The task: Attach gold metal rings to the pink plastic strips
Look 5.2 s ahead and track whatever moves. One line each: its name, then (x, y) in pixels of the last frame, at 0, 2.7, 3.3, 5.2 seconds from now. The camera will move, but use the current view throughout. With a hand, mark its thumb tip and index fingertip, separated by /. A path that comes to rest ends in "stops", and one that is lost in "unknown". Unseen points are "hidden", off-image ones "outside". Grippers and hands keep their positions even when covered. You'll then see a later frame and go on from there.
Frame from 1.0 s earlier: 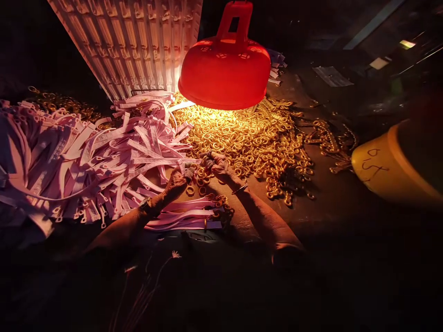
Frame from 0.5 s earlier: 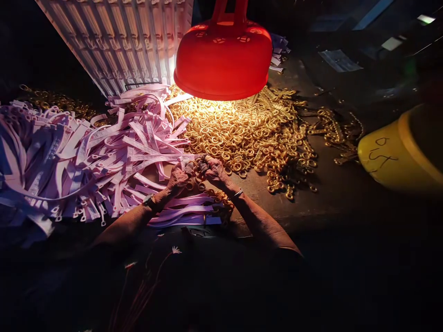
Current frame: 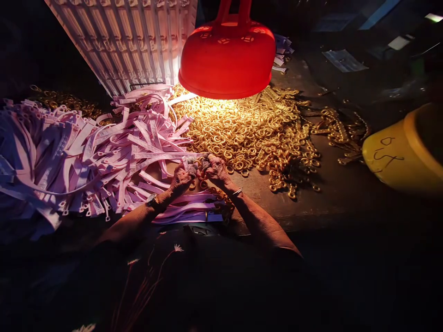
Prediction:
pink plastic strip: (192, 170) (201, 179) (206, 196) (191, 208)
gold metal ring pull: (204, 164) (208, 180) (209, 197) (220, 222)
left hand: (205, 168)/(200, 164) (210, 180)/(198, 183) (214, 205)/(204, 207) (190, 160)/(193, 155)
right hand: (204, 165)/(203, 166) (201, 191)/(206, 190) (198, 206)/(205, 205) (256, 175)/(249, 173)

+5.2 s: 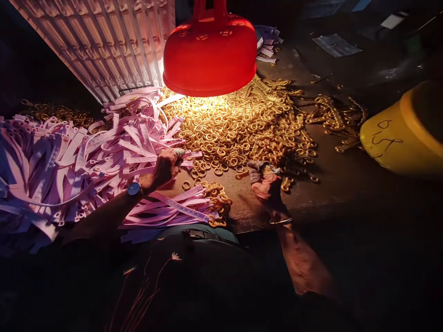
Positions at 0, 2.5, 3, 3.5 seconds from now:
pink plastic strip: (181, 161) (185, 172) (184, 174) (186, 175)
gold metal ring pull: (267, 170) (196, 172) stops
left hand: (182, 161)/(185, 156) (195, 173)/(192, 171) (193, 181)/(192, 180) (192, 182)/(191, 177)
right hand: (250, 171)/(244, 169) (189, 169)/(194, 173) (192, 175)/(194, 176) (196, 177)/(198, 178)

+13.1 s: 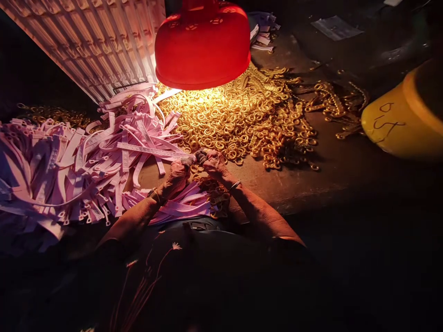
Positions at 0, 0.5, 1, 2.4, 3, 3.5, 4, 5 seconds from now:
pink plastic strip: (187, 163) (180, 176) (170, 192) (191, 223) stops
gold metal ring pull: (199, 159) hidden hidden (205, 215) (204, 207) (201, 210) (204, 212) (202, 214)

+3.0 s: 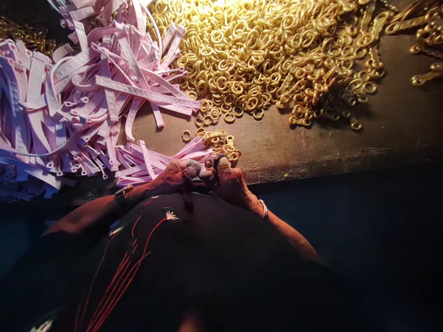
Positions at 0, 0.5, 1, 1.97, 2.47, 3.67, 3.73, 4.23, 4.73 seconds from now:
right hand: (196, 176)/(207, 168) (204, 167)/(197, 166) (201, 178)/(204, 175) (202, 173)/(206, 179) unknown

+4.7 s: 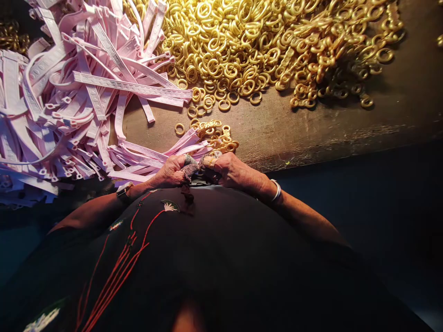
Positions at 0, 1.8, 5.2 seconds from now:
pink plastic strip: (188, 172) (171, 157) hidden
gold metal ring pull: (202, 163) (216, 142) hidden
left hand: (203, 170)/(194, 173) (164, 144)/(167, 141) (193, 111)/(186, 114)
right hand: (209, 172)/(213, 175) (274, 100)/(276, 110) (193, 105)/(197, 107)

